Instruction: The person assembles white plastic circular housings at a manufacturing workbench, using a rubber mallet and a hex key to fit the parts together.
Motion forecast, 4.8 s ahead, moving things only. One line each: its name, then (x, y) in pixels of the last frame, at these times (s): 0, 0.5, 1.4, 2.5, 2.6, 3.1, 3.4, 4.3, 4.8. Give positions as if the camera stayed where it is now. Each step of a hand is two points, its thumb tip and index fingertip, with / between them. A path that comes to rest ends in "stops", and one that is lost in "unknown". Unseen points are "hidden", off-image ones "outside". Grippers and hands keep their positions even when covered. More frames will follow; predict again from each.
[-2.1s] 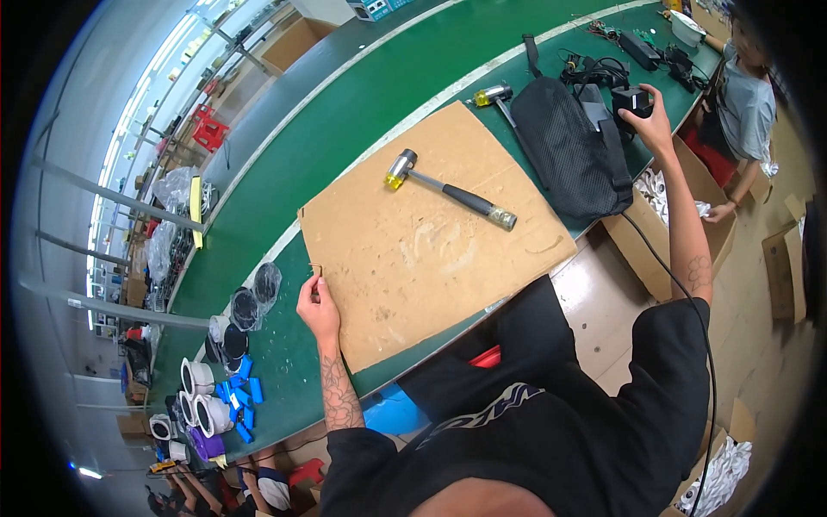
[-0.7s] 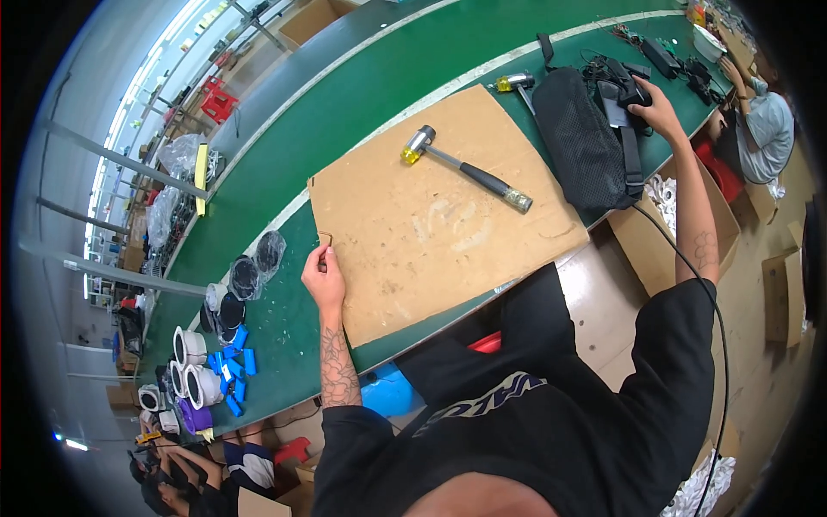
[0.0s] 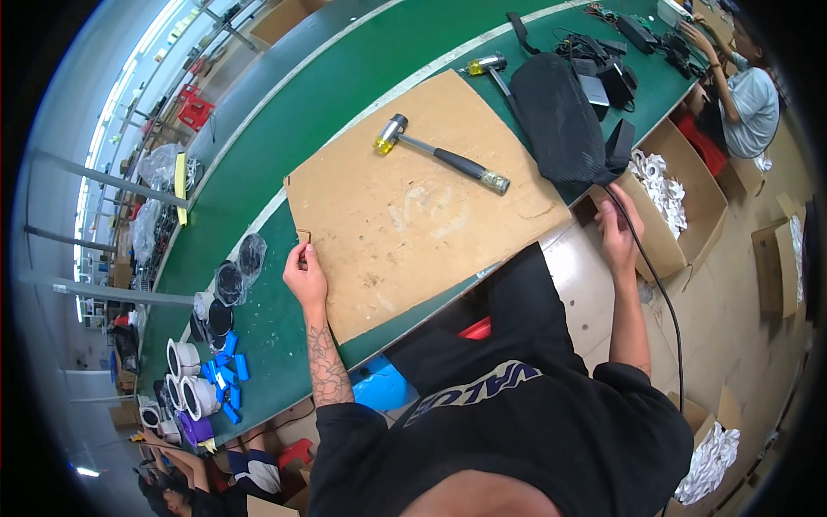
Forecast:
black mesh waist bag: (560, 119) (575, 113) (578, 146) (571, 109) (570, 109) (574, 112) (571, 115) (565, 96) (574, 95)
L-shaped hex key: (305, 247) (309, 247) (312, 244) (310, 248) (310, 248) (310, 246) (310, 245) (319, 259) (319, 259)
left hand: (308, 245)/(307, 242) (312, 246)/(311, 242) (316, 244)/(314, 241) (314, 247)/(311, 245) (313, 248)/(311, 245) (314, 247)/(314, 244) (313, 246)/(313, 242) (592, 155)/(618, 134) (577, 99)/(590, 86)
right hand: (603, 206)/(610, 183) (651, 181)/(642, 172) (562, 268)/(567, 267) (568, 67)/(577, 62) (568, 67)/(577, 62) (607, 183)/(620, 167) (609, 202)/(608, 169) (626, 175)/(633, 158) (595, 184)/(598, 181)

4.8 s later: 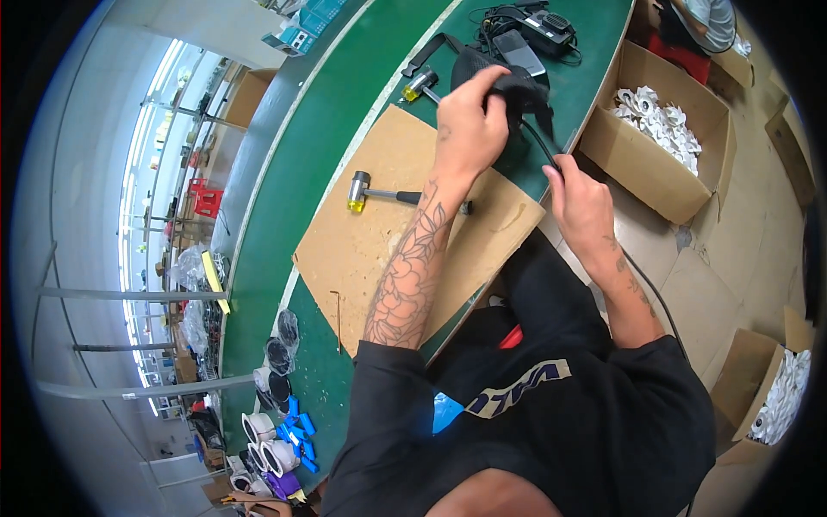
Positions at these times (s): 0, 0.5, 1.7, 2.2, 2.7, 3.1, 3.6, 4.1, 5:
black mesh waist bag: (498, 83) (471, 96) (503, 76) (500, 87) (504, 92) (506, 90) (505, 91) (499, 88) (490, 102)
black boxy power adapter: (548, 32) (548, 32) (548, 32) (548, 32) (548, 32) (548, 32) (544, 25) (521, 13) (460, 54)
left hand: (494, 91)/(502, 69) (431, 101)/(438, 76) (511, 131)/(509, 103) (563, 154)/(553, 117) (565, 165)/(561, 130) (567, 162)/(560, 127) (567, 162)/(559, 125) (536, 167)/(546, 119) (517, 209)/(498, 154)
right hand: (556, 167)/(559, 162) (574, 127)/(600, 92) (517, 48)/(505, 37) (593, 125)/(598, 122) (589, 216)/(603, 233) (594, 217)/(608, 229) (529, 23)/(579, 2) (516, 12)/outside (498, 5)/outside

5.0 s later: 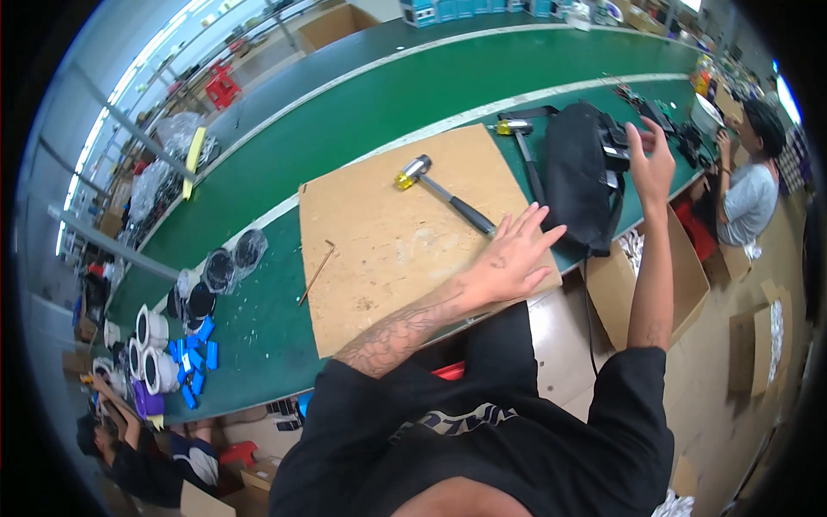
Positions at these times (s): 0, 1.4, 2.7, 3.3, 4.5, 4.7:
L-shaped hex key: (317, 271) (322, 248) (324, 251) (330, 247) (306, 259) (305, 263)
left hand: (545, 270)/(562, 222) (321, 243)/(324, 234) (326, 245)/(328, 237) (329, 242)/(331, 235) (306, 256)/(306, 246) (312, 269)/(311, 260)
right hand: (630, 126)/(644, 120) (656, 172)/(660, 181) (595, 160)/(603, 150) (467, 179)/(473, 174) (429, 208)/(436, 210) (430, 212)/(433, 212)

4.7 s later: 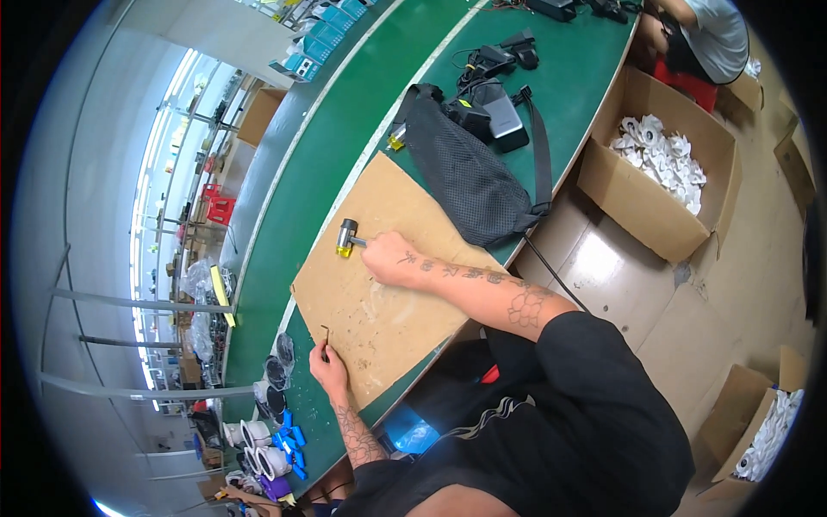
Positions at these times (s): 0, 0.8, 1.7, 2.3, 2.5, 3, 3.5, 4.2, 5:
black boxy power adapter: (469, 120) (469, 120) (462, 112) (463, 113) (468, 112) (478, 103) (488, 96) (472, 93) (483, 101)
left hand: (328, 348)/(325, 341) (322, 352)/(316, 344) (327, 351)/(323, 343) (331, 348)/(327, 342) (332, 348)/(328, 341) (337, 347)/(331, 339) (343, 345)/(334, 337) stops
right hand: (376, 263)/(381, 260) (370, 272)/(369, 268) (460, 120)/(475, 103) (461, 119)/(476, 102) (466, 118)/(479, 101) (473, 112)/(487, 94) (480, 103)/(491, 88) (478, 116)/(463, 82) (488, 123)/(479, 77)

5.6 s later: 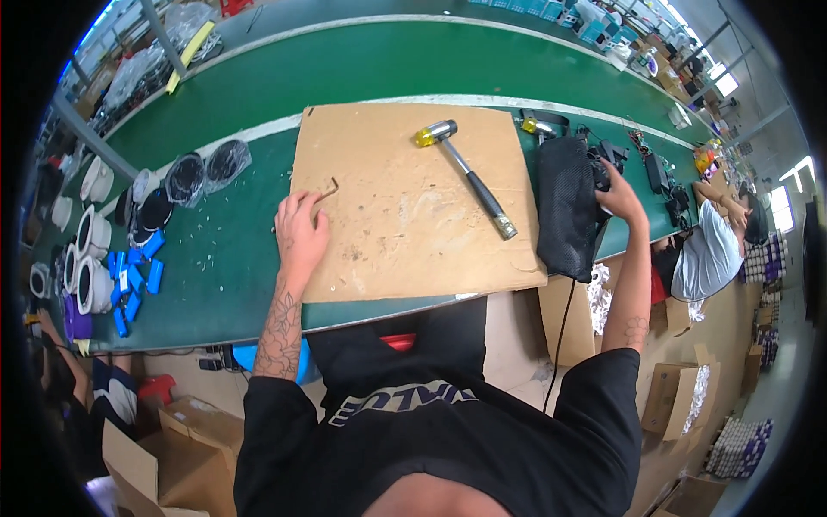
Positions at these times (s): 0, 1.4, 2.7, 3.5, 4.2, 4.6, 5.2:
left hand: (320, 212)/(317, 195) (326, 192)/(328, 181) (334, 193)/(339, 184) (336, 192)/(341, 183) (333, 194)/(337, 170) stops
right hand: (595, 189)/(601, 157) (462, 159)/(476, 160) (465, 155)/(477, 158) (465, 154)/(477, 158) (464, 154)/(478, 158) (465, 155)/(479, 158) (458, 158)/(473, 159)

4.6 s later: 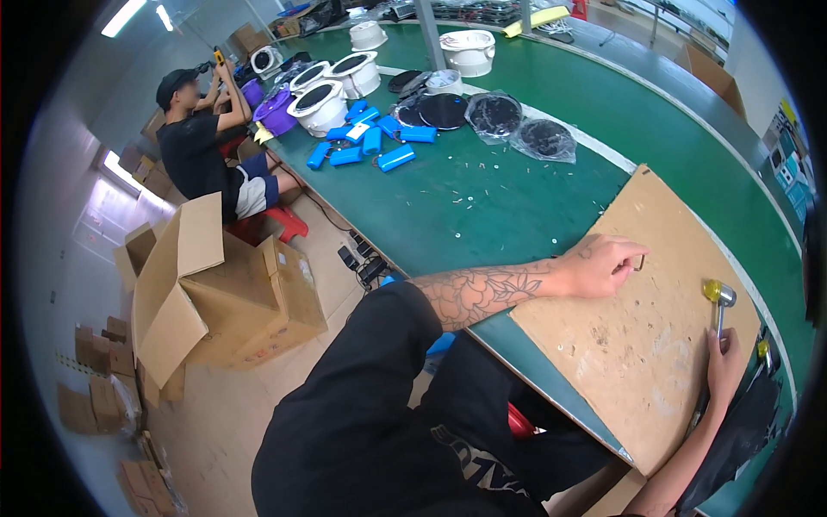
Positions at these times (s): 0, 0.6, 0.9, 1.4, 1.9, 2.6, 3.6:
L-shaped hex key: (620, 268) (619, 265) (615, 261) (615, 260) stops

